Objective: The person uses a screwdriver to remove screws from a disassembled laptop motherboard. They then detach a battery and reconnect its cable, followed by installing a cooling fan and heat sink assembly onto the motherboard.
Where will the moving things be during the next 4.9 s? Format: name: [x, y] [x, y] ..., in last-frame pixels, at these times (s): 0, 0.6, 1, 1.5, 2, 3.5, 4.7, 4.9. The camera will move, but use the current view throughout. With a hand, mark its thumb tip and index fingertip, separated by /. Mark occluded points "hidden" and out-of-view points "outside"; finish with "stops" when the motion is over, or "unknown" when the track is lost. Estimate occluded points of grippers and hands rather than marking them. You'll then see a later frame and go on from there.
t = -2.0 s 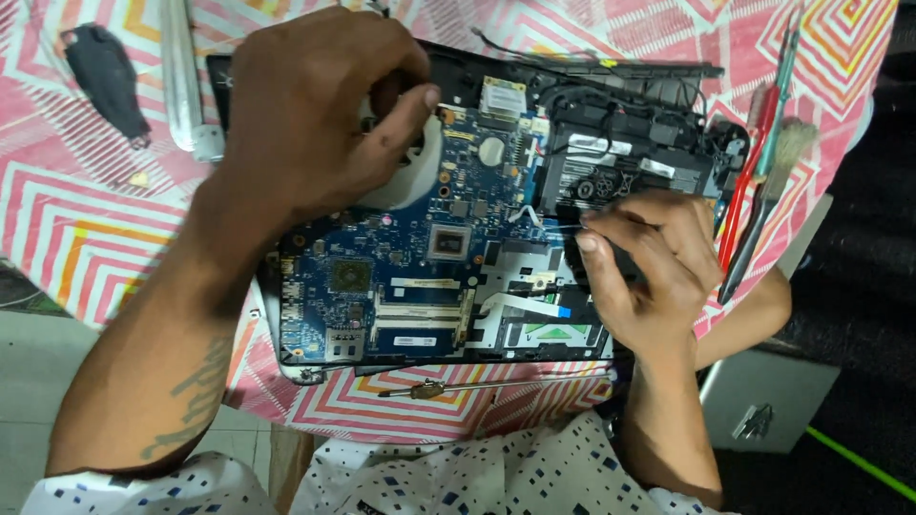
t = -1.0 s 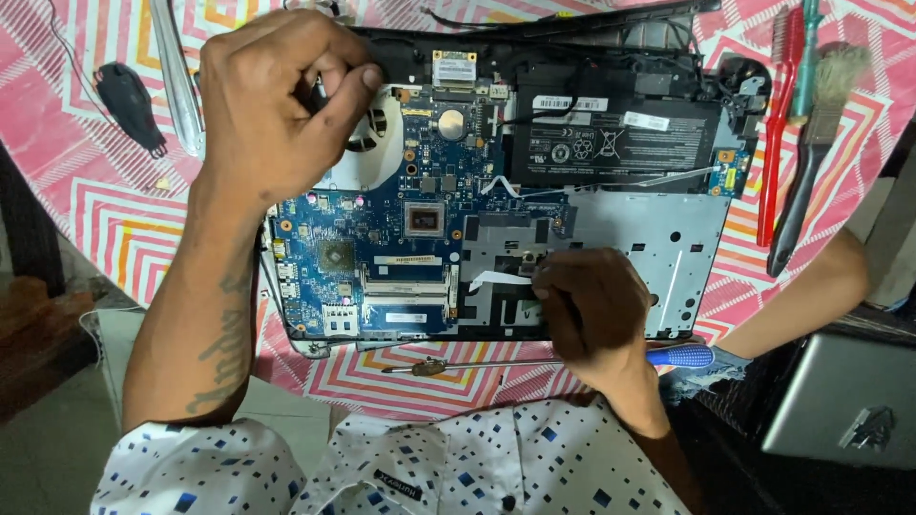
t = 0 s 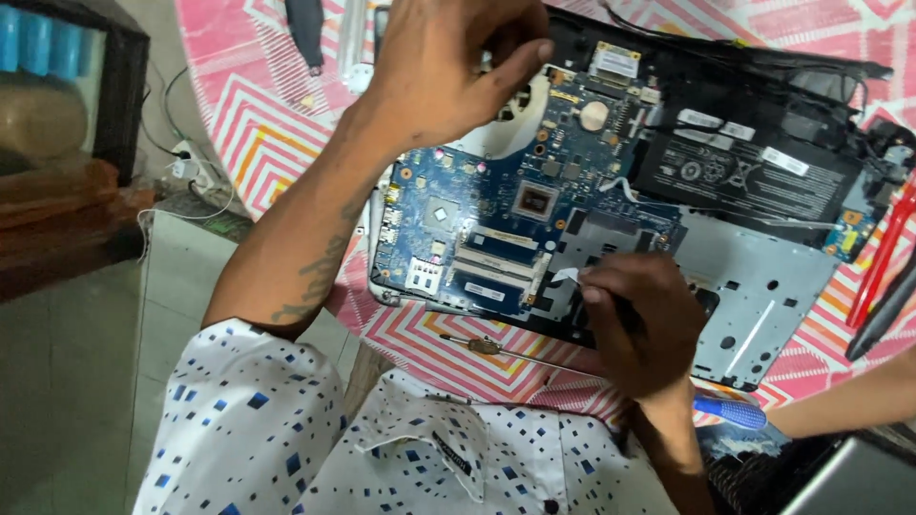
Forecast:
cooling fan with copper heat sink pipe: hidden hidden hidden hidden outside outside [443, 21] [436, 17]
white ribbon cable with blue tip: [570, 275] [549, 276] [542, 280] [559, 277] [578, 284] [503, 261] stops
left hand: [550, 47]/[533, 42] [543, 56]/[538, 38] [546, 42]/[524, 50] [548, 43]/[528, 53] outside outside outside/[353, 10] outside
right hand: [595, 291]/[588, 285] [580, 291]/[570, 285] [577, 293]/[568, 289] [579, 295]/[570, 289] [578, 298]/[569, 295] outside [588, 68]/[585, 23] [612, 8]/outside

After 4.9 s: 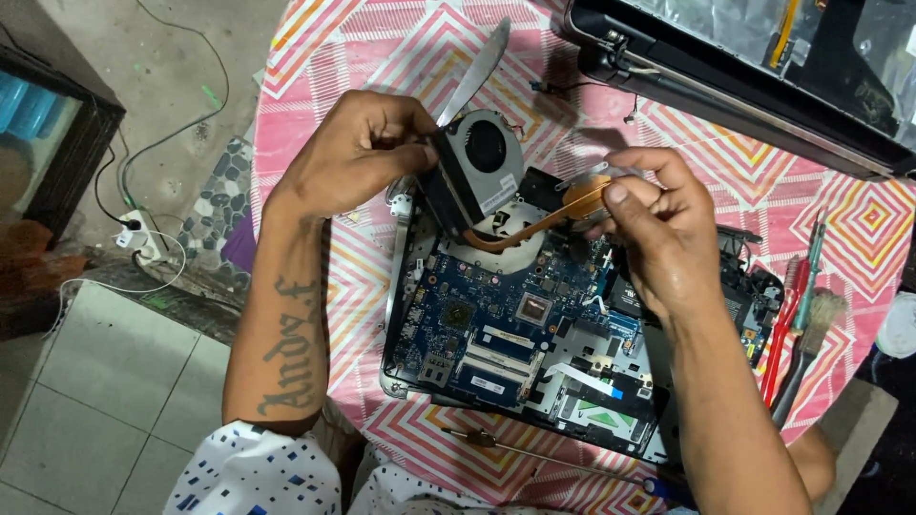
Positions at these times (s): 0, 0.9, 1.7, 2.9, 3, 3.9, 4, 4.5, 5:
cooling fan with copper heat sink pipe: [484, 177] [504, 186] [513, 199] [507, 245] stops
left hand: [434, 158]/[432, 160] [472, 158]/[484, 112] [483, 180]/[504, 137] [482, 212]/[513, 190] [487, 209]/[513, 187] [482, 193]/[497, 163] [462, 188]/[475, 167] [464, 200]/[481, 178] [468, 193]/[483, 177]
right hand: [607, 194]/[615, 168] [616, 257]/[608, 215] [616, 264]/[615, 227] [553, 336]/[560, 287] [551, 333]/[563, 286] [545, 331]/[559, 288] [546, 332]/[558, 291] [534, 335]/[553, 293] [524, 332]/[545, 289]

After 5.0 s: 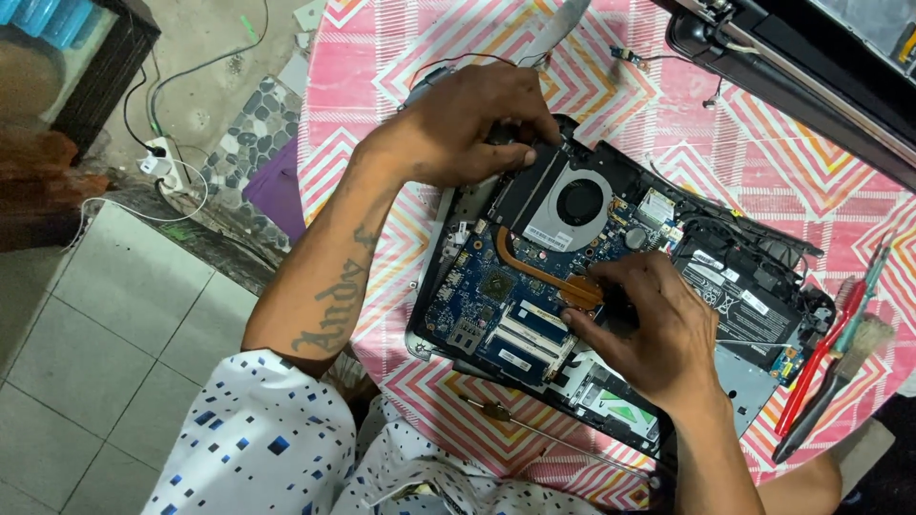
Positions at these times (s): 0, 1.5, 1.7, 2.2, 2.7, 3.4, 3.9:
left hand: [531, 157]/[550, 142] [531, 155]/[551, 139] [532, 156]/[547, 141] [536, 155]/[543, 142] [525, 193]/[548, 141] [571, 207]/[553, 125] [556, 203]/[551, 127]
right hand: [565, 313]/[594, 271] [607, 224]/[626, 214] [607, 208]/[631, 185] [600, 206]/[616, 204] [578, 255]/[605, 196] [613, 235]/[617, 222] [608, 228]/[613, 222]

